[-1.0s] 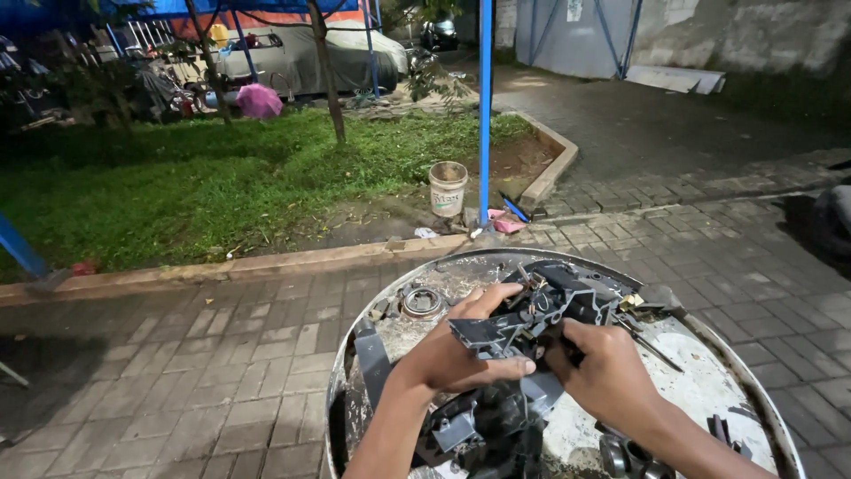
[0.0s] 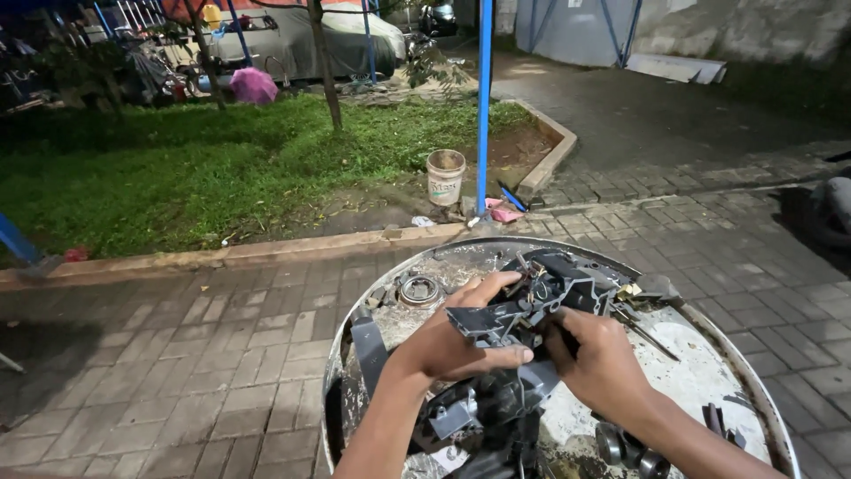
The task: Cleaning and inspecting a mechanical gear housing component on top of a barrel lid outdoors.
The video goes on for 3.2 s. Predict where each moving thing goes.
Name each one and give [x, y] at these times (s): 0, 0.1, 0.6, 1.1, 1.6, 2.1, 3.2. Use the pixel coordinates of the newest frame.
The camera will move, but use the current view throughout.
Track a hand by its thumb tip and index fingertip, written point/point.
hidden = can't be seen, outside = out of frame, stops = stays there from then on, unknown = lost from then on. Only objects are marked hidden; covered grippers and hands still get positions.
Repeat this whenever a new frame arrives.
grey metal gear housing: [525, 317] [524, 317] [521, 316] [524, 316] [524, 316] [524, 317] [506, 321]
left hand: [528, 362]/[525, 277] [528, 362]/[525, 276] [528, 364]/[523, 274] [529, 362]/[526, 277] [530, 360]/[524, 275] [530, 358]/[525, 275] [506, 337]/[505, 267]
right hand: [549, 333]/[550, 349] [548, 335]/[555, 356] [551, 334]/[547, 345] [546, 329]/[557, 350] [551, 333]/[550, 351] [549, 335]/[547, 353] [532, 322]/[544, 331]

